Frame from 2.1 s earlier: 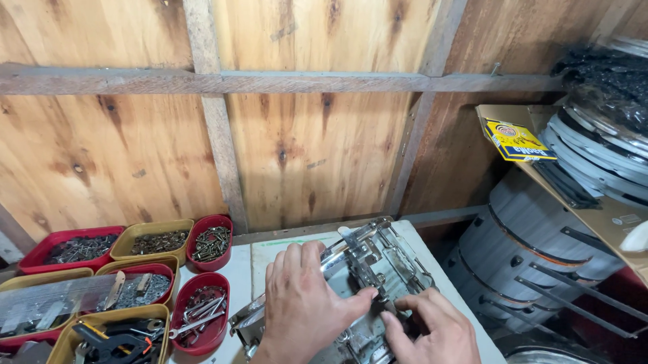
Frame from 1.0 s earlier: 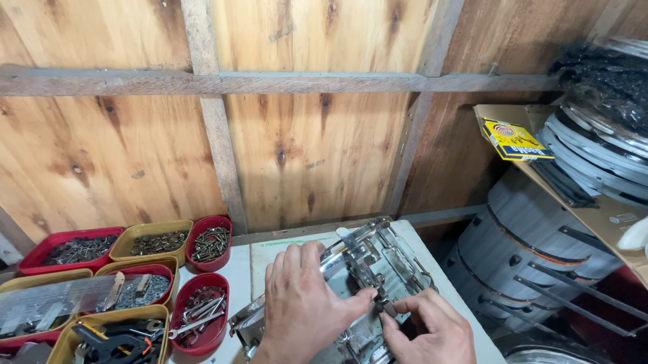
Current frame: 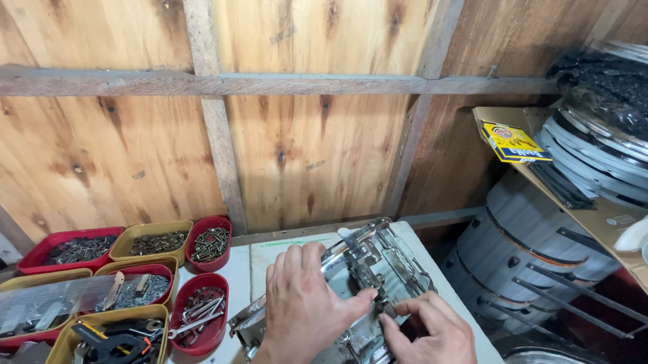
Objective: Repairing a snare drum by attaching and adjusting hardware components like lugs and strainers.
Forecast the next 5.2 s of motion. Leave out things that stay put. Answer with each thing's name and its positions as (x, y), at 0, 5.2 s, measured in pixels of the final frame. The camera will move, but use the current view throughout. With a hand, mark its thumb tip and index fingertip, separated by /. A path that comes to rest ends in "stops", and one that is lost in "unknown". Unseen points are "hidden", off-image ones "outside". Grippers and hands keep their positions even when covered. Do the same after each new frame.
chrome snare drum: (350, 299) (335, 348)
left hand: (368, 295)/(322, 254) outside

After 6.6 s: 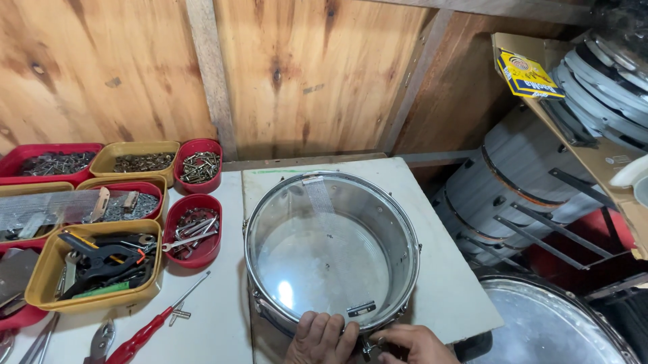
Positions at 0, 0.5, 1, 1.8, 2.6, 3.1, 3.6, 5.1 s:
left hand: (352, 331)/(353, 325) (356, 342)/(353, 325) (360, 343)/(355, 324) unknown
right hand: (378, 356)/(369, 338) (384, 352)/(376, 344) (387, 357)/(383, 350) (393, 355)/(390, 349) (388, 356)/(384, 350) (389, 348)/(386, 349) (392, 352)/(384, 349) (391, 361)/(387, 354)

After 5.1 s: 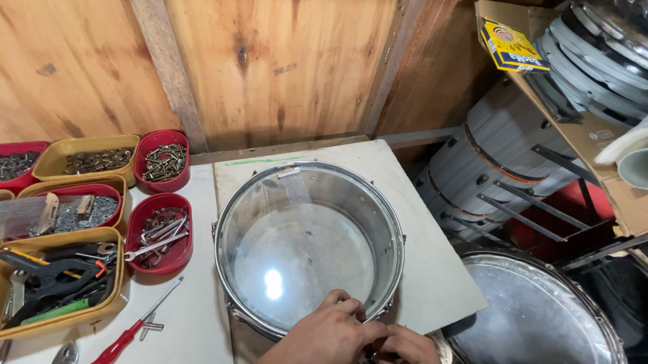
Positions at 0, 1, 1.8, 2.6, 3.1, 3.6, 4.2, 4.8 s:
left hand: (372, 346)/(374, 343) (372, 349)/(365, 350) (373, 345)/(369, 342) (380, 348)/(372, 346) (382, 348)/(366, 341) (374, 339)/(367, 344) (366, 338)/(363, 345) (330, 354)/(324, 363)
right hand: (377, 360)/(372, 353) outside/(366, 350) (383, 362)/(375, 352) (375, 353)/(376, 361) (373, 359)/(375, 359) (373, 359)/(369, 353) (372, 358)/(363, 344) (374, 343)/(364, 334)

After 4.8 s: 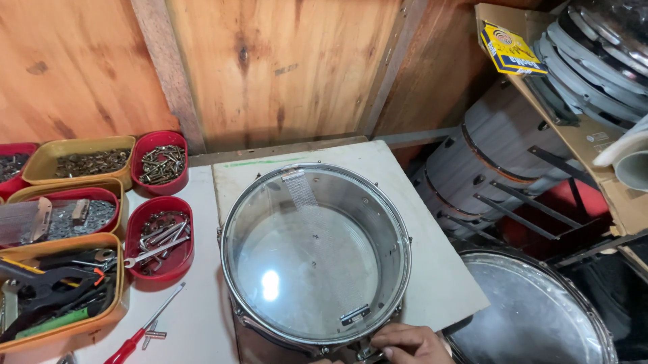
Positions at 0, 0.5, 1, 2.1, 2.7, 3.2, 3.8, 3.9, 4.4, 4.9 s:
right hand: (385, 350)/(373, 342) (375, 354)/(371, 349) (397, 341)/(418, 351) (394, 345)/(399, 340) (370, 357)/(376, 360) outside/(384, 345) outside/(377, 348) outside/(378, 352) outside (383, 349)/(379, 347)

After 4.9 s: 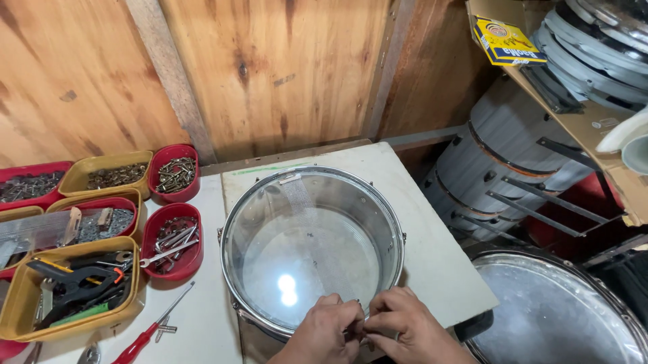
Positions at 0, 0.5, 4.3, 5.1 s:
chrome snare drum: (312, 255) (300, 244) (293, 234) (292, 233)
small metal socket key: hidden hidden outside (235, 274)
left hand: (350, 337)/(355, 331) (323, 333)/(319, 322) outside (245, 296)/(255, 286)
right hand: (364, 333)/(360, 330) (329, 330)/(326, 324) (316, 315)/(315, 311) (315, 317)/(310, 309)

